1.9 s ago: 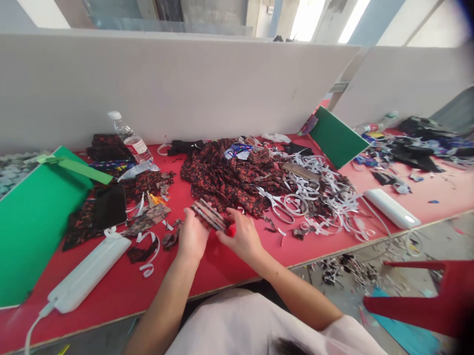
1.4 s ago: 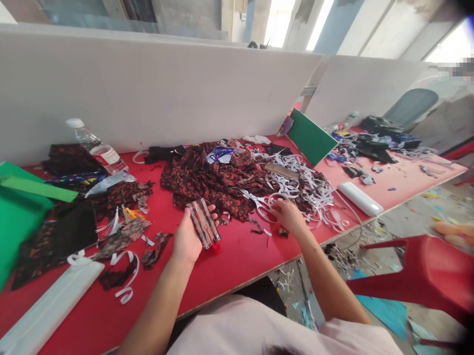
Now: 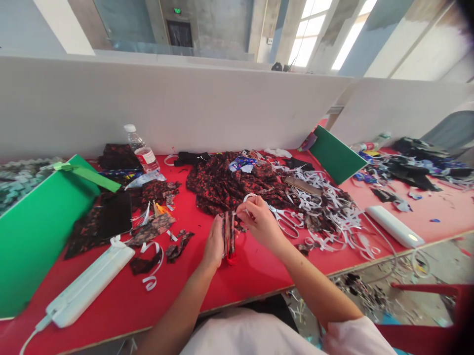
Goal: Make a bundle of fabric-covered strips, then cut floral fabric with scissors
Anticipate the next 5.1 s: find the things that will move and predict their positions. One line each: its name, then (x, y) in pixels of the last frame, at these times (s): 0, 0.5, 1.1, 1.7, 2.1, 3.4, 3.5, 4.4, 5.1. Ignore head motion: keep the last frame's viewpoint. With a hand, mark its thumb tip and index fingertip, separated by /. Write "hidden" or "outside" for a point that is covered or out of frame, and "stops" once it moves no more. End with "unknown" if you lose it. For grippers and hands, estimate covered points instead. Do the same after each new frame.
bundle of fabric-covered strips: (228, 235) (227, 234) (228, 236) (228, 240) (230, 241) (229, 239) (230, 239) (240, 259) (234, 263)
white tape strip: (248, 197) (236, 211) (235, 222) (232, 222) (236, 227) (235, 217) (236, 218) (244, 227) (248, 221)
left hand: (219, 216)/(232, 219) (216, 216)/(229, 221) (216, 216)/(232, 225) (216, 217)/(231, 225) (223, 218)/(231, 223) (222, 217)/(231, 225) (222, 218)/(231, 224) (240, 232)/(241, 232) (235, 231)/(234, 232)
right hand: (242, 213)/(238, 215) (242, 215)/(235, 211) (240, 217)/(238, 220) (234, 215)/(233, 216) (234, 214)/(234, 217) (241, 217)/(240, 213) (243, 218)/(238, 214) (248, 232)/(243, 224) (247, 239)/(240, 237)

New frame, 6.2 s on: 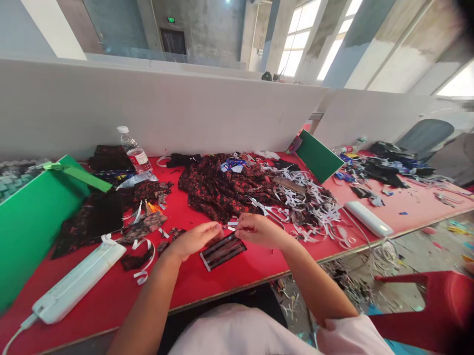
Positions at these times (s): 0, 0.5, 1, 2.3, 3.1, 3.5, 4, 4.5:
bundle of fabric-covered strips: (223, 251) (222, 258) (222, 227) (230, 232) (227, 236) (226, 241) stops
white tape strip: (233, 226) (241, 229) (244, 209) (232, 214) (234, 216) (238, 218) stops
left hand: (221, 228)/(224, 236) (231, 237)/(238, 245) (219, 209)/(230, 211) (228, 217)/(234, 217) (223, 214)/(229, 214) (219, 214)/(236, 221) (220, 215)/(234, 225) (221, 215)/(231, 223)
right hand: (239, 232)/(241, 240) (247, 223)/(240, 224) (249, 210)/(248, 210) (235, 212)/(236, 216) (239, 218)/(235, 213) (242, 216)/(241, 218) (242, 217)/(243, 220) (240, 219)/(244, 221)

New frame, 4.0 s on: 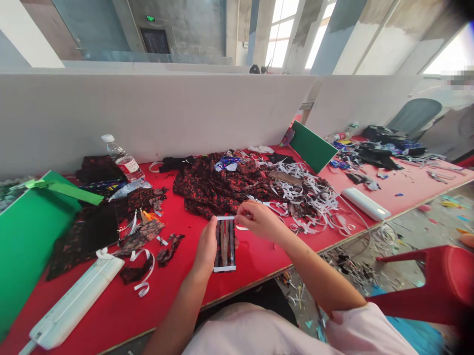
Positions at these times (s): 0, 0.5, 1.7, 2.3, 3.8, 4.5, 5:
bundle of fabric-covered strips: (225, 244) (225, 245) (232, 254) (236, 256) (224, 219) (227, 226) (234, 225)
white tape strip: (234, 219) (235, 219) (240, 232) (240, 233) hidden hidden hidden
left hand: (216, 217)/(232, 226) (217, 218)/(228, 224) (237, 231)/(235, 231) (234, 234)/(229, 240) (207, 217)/(207, 216) (204, 223)/(202, 219) (196, 219)/(194, 218)
right hand: (239, 217)/(240, 219) (237, 219)/(241, 221) (239, 229)/(237, 228) (243, 226)/(240, 227) (242, 212)/(243, 218) (245, 216)/(254, 222) (251, 214)/(262, 220)

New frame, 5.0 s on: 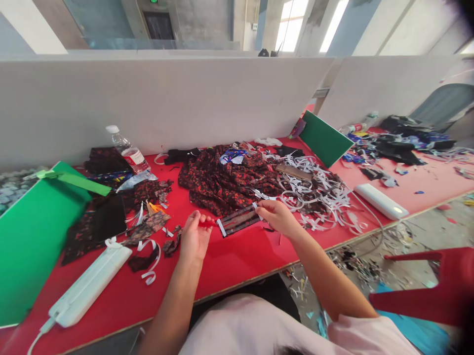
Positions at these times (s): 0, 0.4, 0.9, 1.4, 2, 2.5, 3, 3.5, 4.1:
bundle of fabric-covered strips: (239, 220) (241, 223) (241, 225) (233, 238) (225, 225) (219, 219) (216, 218) (209, 219) (206, 220)
left hand: (200, 213)/(199, 212) (215, 224)/(217, 228) (196, 217)/(198, 220) (233, 218)/(234, 213) (222, 206)/(217, 206) (214, 203)/(210, 200) (208, 202)/(205, 201) (206, 202)/(203, 204) (205, 201)/(202, 205)
right hand: (257, 209)/(268, 216) (258, 211)/(268, 217) (259, 210)/(270, 216) (242, 214)/(241, 219) (219, 199)/(224, 203) (217, 195)/(217, 198) (211, 195)/(212, 197) (210, 196)/(210, 199) (209, 199)/(209, 201)

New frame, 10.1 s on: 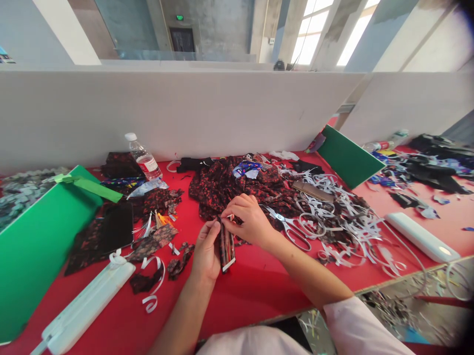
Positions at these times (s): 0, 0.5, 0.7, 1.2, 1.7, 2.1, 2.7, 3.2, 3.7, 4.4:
right hand: (224, 219)/(223, 220) (227, 217)/(228, 219) (230, 216)/(227, 218) (229, 220)/(228, 217) (230, 219)/(229, 219) (230, 219)/(230, 219) (229, 218)/(230, 219) (228, 216)/(225, 219) (230, 218)/(229, 220) (236, 213)/(235, 215)

